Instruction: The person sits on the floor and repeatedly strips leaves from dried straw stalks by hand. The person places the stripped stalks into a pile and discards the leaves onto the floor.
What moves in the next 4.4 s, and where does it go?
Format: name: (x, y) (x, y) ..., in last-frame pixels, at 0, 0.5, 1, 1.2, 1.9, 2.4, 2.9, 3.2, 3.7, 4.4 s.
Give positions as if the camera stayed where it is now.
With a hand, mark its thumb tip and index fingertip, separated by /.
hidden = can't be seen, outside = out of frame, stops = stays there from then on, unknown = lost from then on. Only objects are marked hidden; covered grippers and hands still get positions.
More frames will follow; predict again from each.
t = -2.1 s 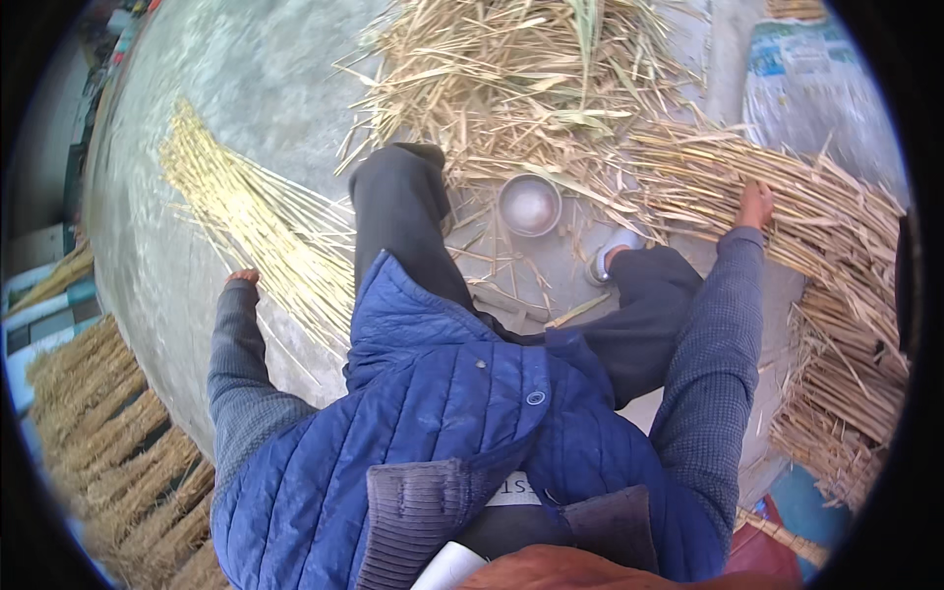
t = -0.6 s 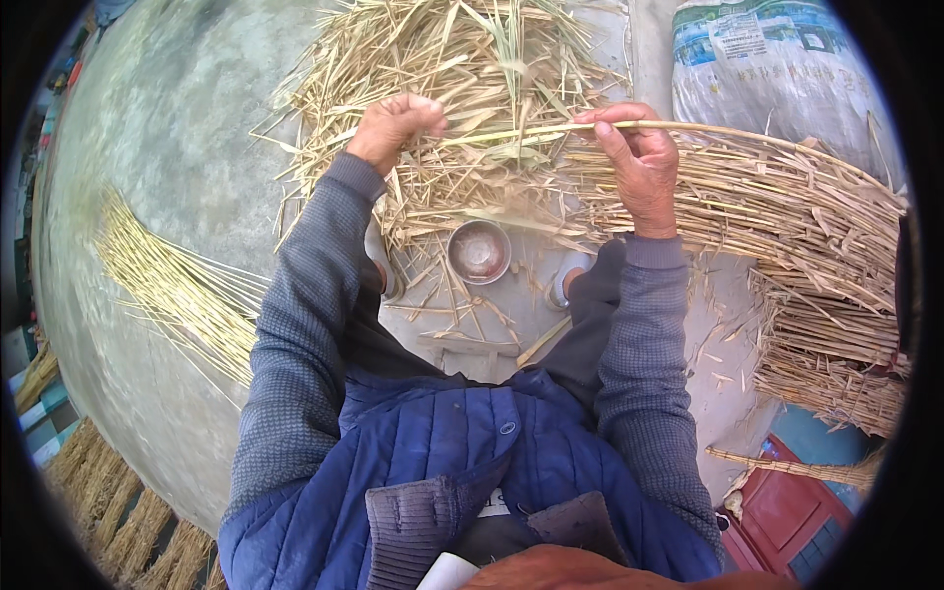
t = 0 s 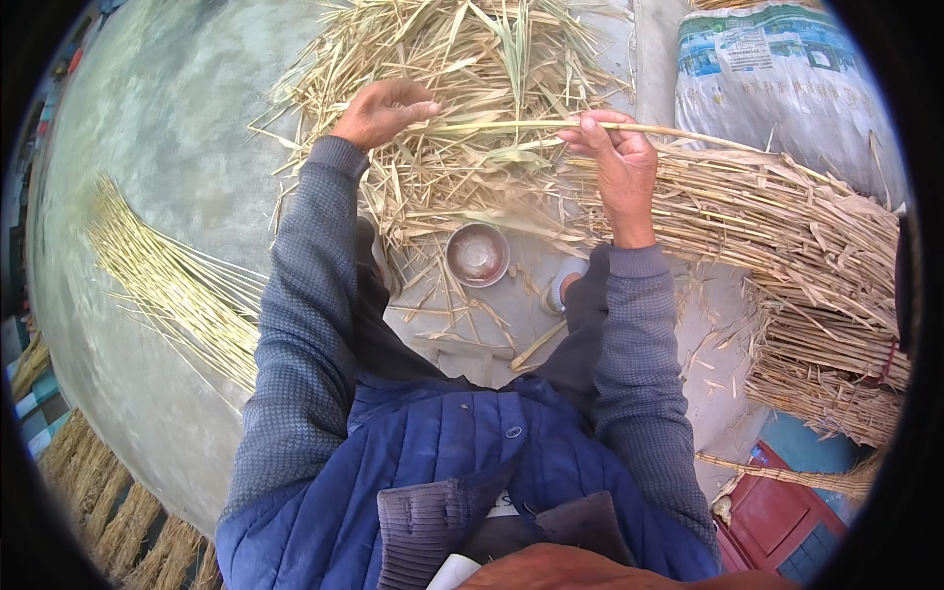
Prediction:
long dried straw stalk: (656, 130) (653, 128) (686, 116) (682, 113) (661, 109) (655, 114) (652, 109) (640, 110) (642, 117) (614, 113)
left hand: (443, 115)/(432, 106) (399, 102)/(386, 101) (436, 129)/(425, 124) (402, 143)/(391, 137) (365, 48)/(370, 51) (478, 118)/(465, 109) (449, 125)/(447, 117) (474, 112)/(477, 110) (354, 55)/(353, 50) (470, 113)/(466, 110)
right hand: (587, 119)/(582, 116) (585, 116)/(582, 114) (587, 101)/(583, 96) (627, 97)/(624, 91) (622, 93)/(616, 94) (560, 97)/(554, 97) (579, 97)/(575, 94) (567, 98)/(562, 92) (595, 107)/(590, 100) (617, 104)/(612, 98)

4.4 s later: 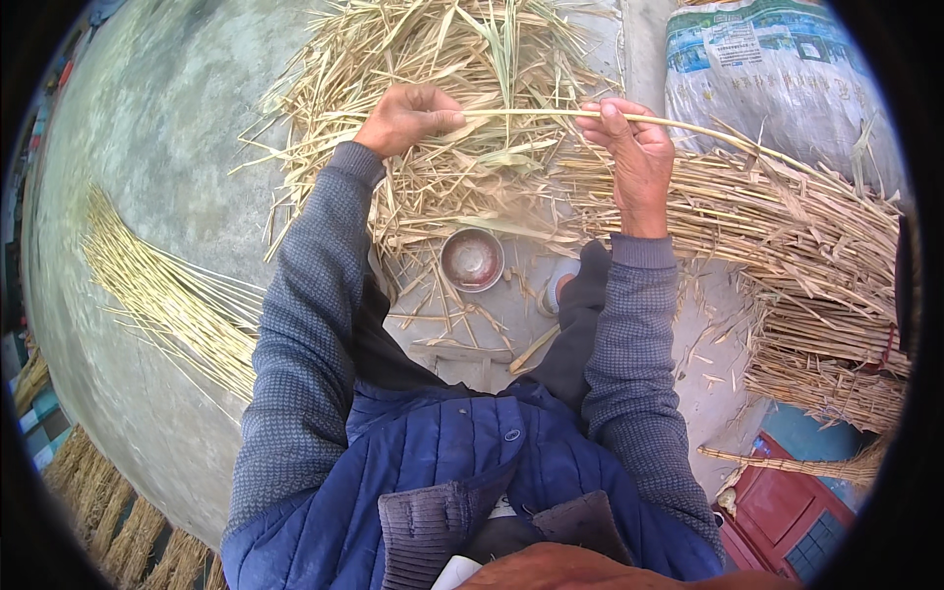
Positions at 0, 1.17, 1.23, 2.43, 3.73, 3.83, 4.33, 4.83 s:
long dried straw stalk: (605, 115) (601, 115) (599, 116) (576, 115) (576, 128) (577, 128) (543, 119) (530, 121)
left hand: (460, 119)/(456, 116) (469, 122)/(465, 115) (480, 124)/(475, 117) (366, 85)/(351, 80) (489, 119)/(487, 118) (474, 95)/(471, 95) (436, 127)/(433, 123) (356, 77)/(352, 77)
right hand: (608, 107)/(603, 100) (535, 103)/(537, 102) (520, 108)/(523, 104) (566, 109)/(564, 103) (561, 111)/(534, 106) (558, 113)/(531, 109) stops

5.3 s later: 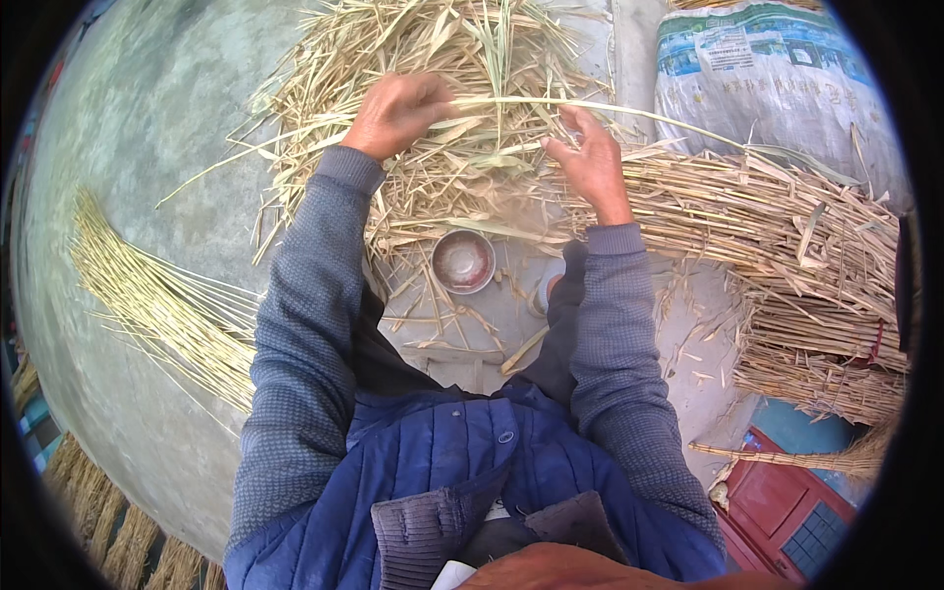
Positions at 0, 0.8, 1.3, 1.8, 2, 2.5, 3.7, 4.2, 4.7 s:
long dried straw stalk: (524, 100) (531, 123) (515, 105) (507, 111) (504, 109) (502, 126) (486, 105) (480, 111) (471, 122)
left hand: (453, 109)/(442, 102) (425, 56)/(419, 55) (456, 112)/(442, 113) (485, 110)/(473, 105) (493, 123)/(483, 112) (390, 42)/(385, 37) (501, 112)/(497, 104) (480, 119)/(471, 108) (471, 131)/(459, 125)
right hand: (553, 131)/(564, 109) (549, 116)/(546, 119) (577, 112)/(572, 104) (554, 117)/(546, 111) (553, 114)/(545, 110) (544, 121)/(539, 115) (547, 115)/(535, 108) (535, 110)/(522, 106) (561, 114)/(549, 123)

